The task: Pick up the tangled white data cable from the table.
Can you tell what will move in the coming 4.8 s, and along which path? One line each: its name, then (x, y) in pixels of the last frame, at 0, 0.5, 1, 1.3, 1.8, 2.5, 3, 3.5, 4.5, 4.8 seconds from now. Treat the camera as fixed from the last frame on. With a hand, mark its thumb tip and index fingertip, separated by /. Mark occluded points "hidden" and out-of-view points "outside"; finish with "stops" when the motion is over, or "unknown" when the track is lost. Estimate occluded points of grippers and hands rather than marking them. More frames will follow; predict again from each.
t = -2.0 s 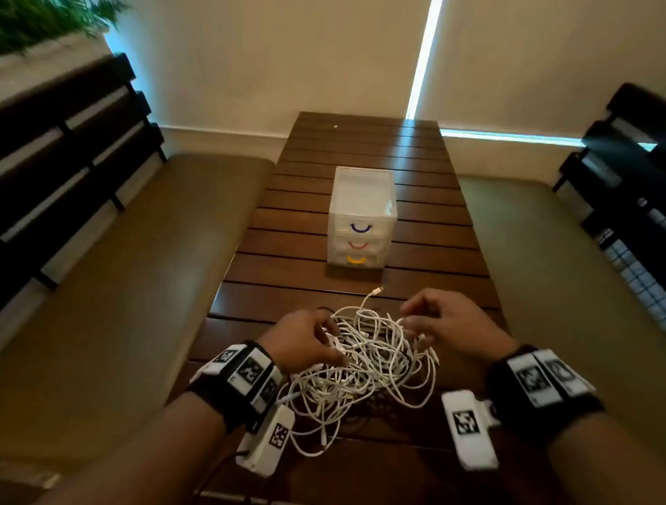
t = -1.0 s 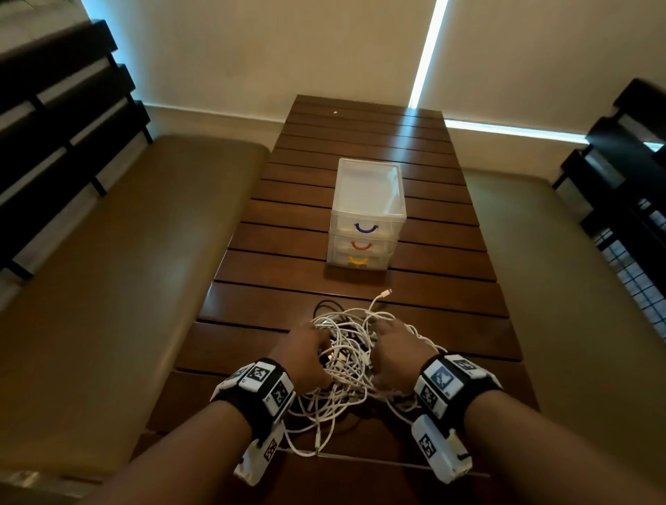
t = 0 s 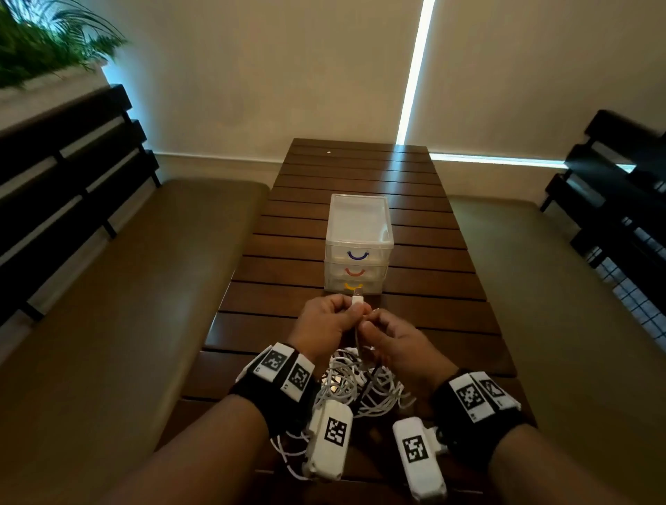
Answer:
tangled white data cables: (352, 387) (342, 383) (346, 381) (348, 383) (343, 382) (341, 380) (341, 378) (340, 375) (338, 361) (345, 360)
left hand: (359, 306)/(367, 311) (297, 262)/(310, 290) (347, 286)/(332, 292) (360, 313)/(355, 325) (336, 264)/(338, 280) (347, 296)/(339, 314) (329, 266)/(325, 283) (352, 304)/(349, 309) (315, 252)/(314, 264) (323, 285)/(327, 279)
right hand: (356, 326)/(354, 325) (357, 338)/(363, 349) (366, 329)/(370, 332) (355, 332)/(362, 328) (339, 316)/(344, 319) (356, 337)/(356, 323) (349, 325)/(353, 323) (349, 311)/(349, 305) (352, 340)/(350, 338) (363, 329)/(368, 332)

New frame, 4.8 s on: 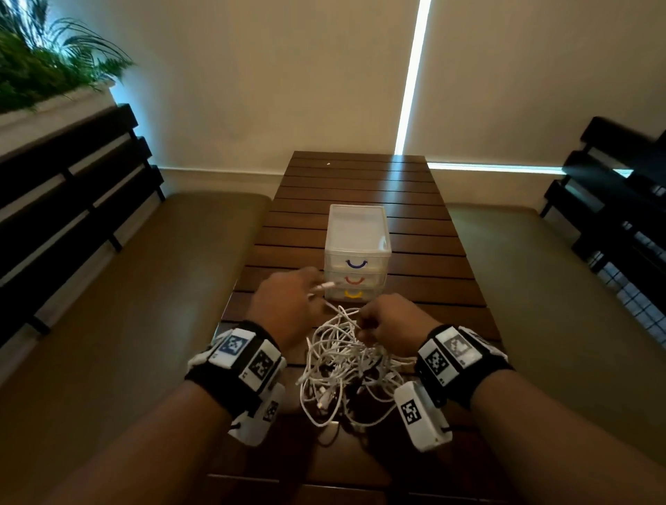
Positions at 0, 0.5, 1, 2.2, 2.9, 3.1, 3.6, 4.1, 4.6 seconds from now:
tangled white data cables: (343, 367) (343, 360) (346, 355) (350, 368) (343, 353) (343, 350) (353, 368) (351, 373) (352, 348)
left hand: (321, 293)/(325, 287) (335, 298)/(328, 310) (340, 279)/(333, 297) (352, 325)/(349, 329) (346, 266)/(341, 286) (301, 281)/(309, 275) (356, 308)/(359, 315) (380, 319)/(374, 328) (324, 328)/(312, 334)
right hand: (361, 336)/(366, 339) (366, 362)/(359, 342) (368, 351)/(356, 330) (358, 321)/(358, 323) (359, 335)/(358, 336) (361, 331)/(365, 331) (355, 344)/(364, 335) (367, 334)/(355, 331) (376, 331)/(384, 334)

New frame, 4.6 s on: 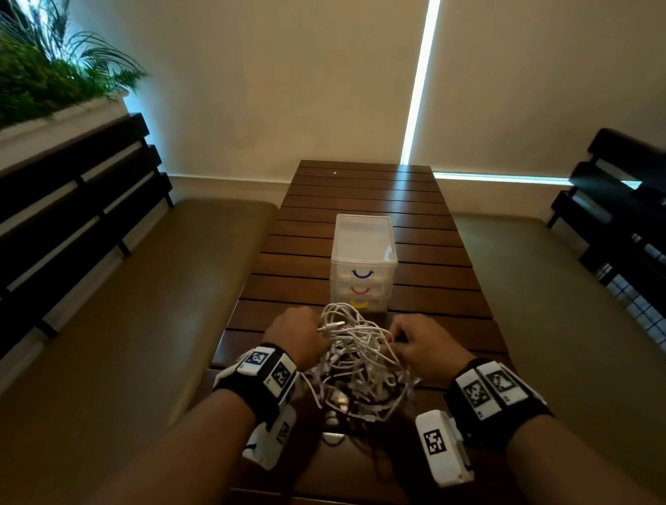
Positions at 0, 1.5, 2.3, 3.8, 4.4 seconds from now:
tangled white data cables: (358, 359) (346, 375) (351, 358) (344, 363) (348, 377)
left hand: (330, 338)/(318, 344) (303, 397)/(281, 412) (288, 328)/(280, 357) (278, 248)/(296, 276) (362, 314)/(347, 330)
right hand: (382, 343)/(390, 346) (374, 332)/(372, 329) (301, 389)/(296, 381) (362, 353)/(372, 355) (350, 314)/(352, 315)

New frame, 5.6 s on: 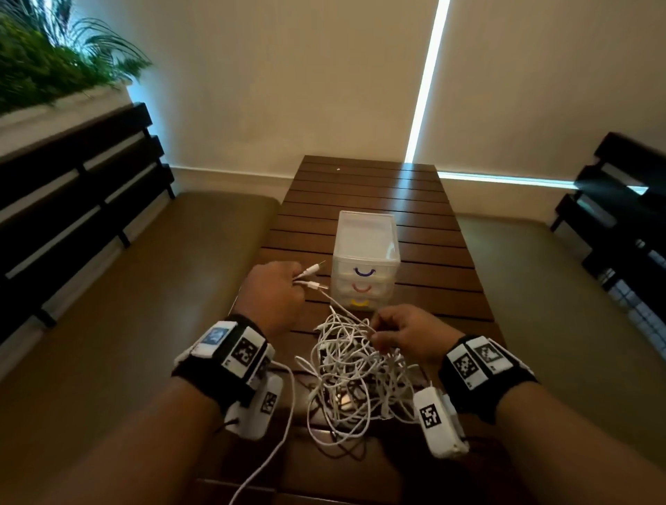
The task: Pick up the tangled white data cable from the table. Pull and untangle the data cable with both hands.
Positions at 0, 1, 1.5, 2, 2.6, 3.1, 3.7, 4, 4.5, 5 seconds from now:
tangled white data cables: (352, 375) (357, 373) (345, 373) (364, 367) (351, 367) (349, 368) (346, 374) (342, 346) (346, 371) (350, 366)
left hand: (295, 283)/(301, 294) (309, 241)/(303, 255) (346, 311)/(334, 321) (301, 242)/(308, 250) (350, 288)/(337, 300) (270, 240)/(257, 258) (267, 294)/(253, 308) (255, 268)/(254, 287) (283, 285)/(277, 305) (320, 276)/(317, 296)
right hand: (373, 340)/(373, 341) (380, 352)/(376, 353) (349, 315)/(341, 313) (382, 342)/(381, 338) (342, 290)/(337, 293) (353, 379)/(346, 377) (316, 324)/(323, 314) (279, 399)/(276, 394) (351, 321)/(354, 325) (332, 295)/(349, 303)

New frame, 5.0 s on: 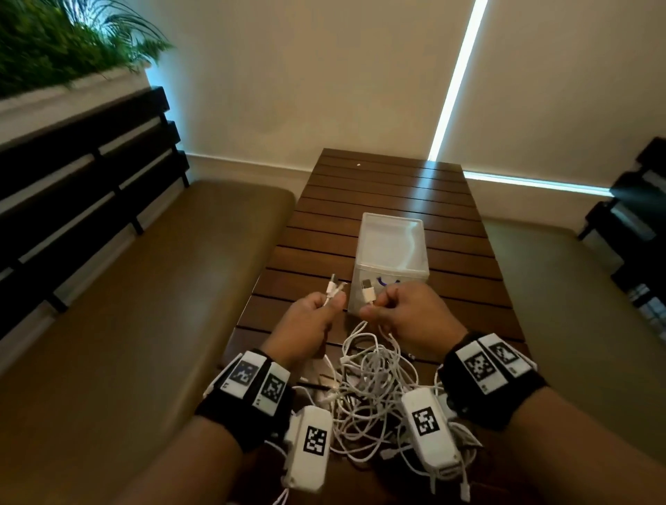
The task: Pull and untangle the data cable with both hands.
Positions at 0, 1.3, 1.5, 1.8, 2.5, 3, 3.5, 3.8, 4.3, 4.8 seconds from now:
tangled white data cables: (375, 396) (383, 393) (397, 375) (397, 382) (382, 399) (372, 408) (368, 409) (382, 403) stops
left hand: (345, 291)/(341, 314) (270, 225)/(283, 270) (278, 234)/(286, 281) (278, 232)/(289, 278) (265, 228)/(280, 260) (372, 322)/(360, 339) (379, 341)/(362, 350) (370, 313)/(360, 338) (326, 324)/(316, 334) (348, 322)/(347, 339)
right hand: (357, 312)/(376, 322) (390, 369)/(399, 368) (423, 284)/(428, 295) (420, 378)/(420, 383) (404, 370)/(409, 379) (378, 365)/(380, 370) (367, 358)/(358, 356) (391, 372)/(384, 359) (388, 354)/(384, 354) (385, 350)/(392, 354)

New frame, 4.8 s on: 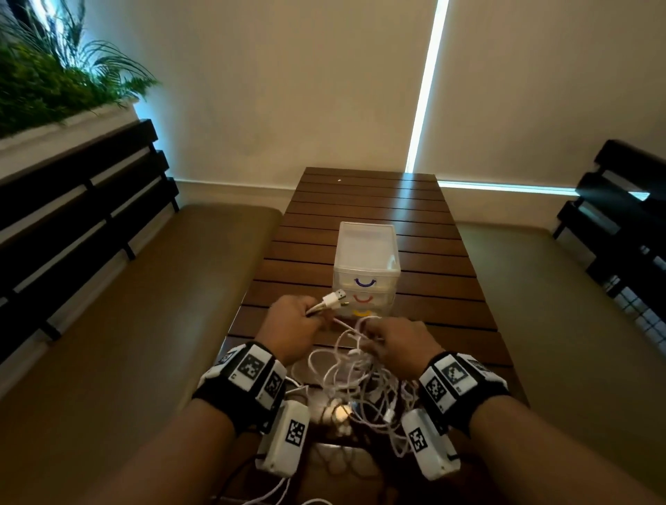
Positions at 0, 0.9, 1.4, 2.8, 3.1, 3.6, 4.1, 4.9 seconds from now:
tangled white data cables: (359, 383) (361, 373) (356, 381) (354, 376) (349, 386) (367, 361) (363, 381) (359, 375)
left hand: (325, 316)/(324, 331) (357, 345)/(350, 358) (331, 322)/(320, 338) (323, 302)/(312, 322) (358, 301)/(352, 317) (291, 310)/(279, 321) (360, 331)/(356, 341) (350, 322)/(355, 323)
right hand: (361, 340)/(368, 344) (363, 344)/(360, 342) (359, 338)/(361, 335) (377, 348)/(376, 333) (345, 342)/(354, 352) (378, 330)/(376, 326) (361, 340)/(365, 335) (366, 353)/(381, 342)

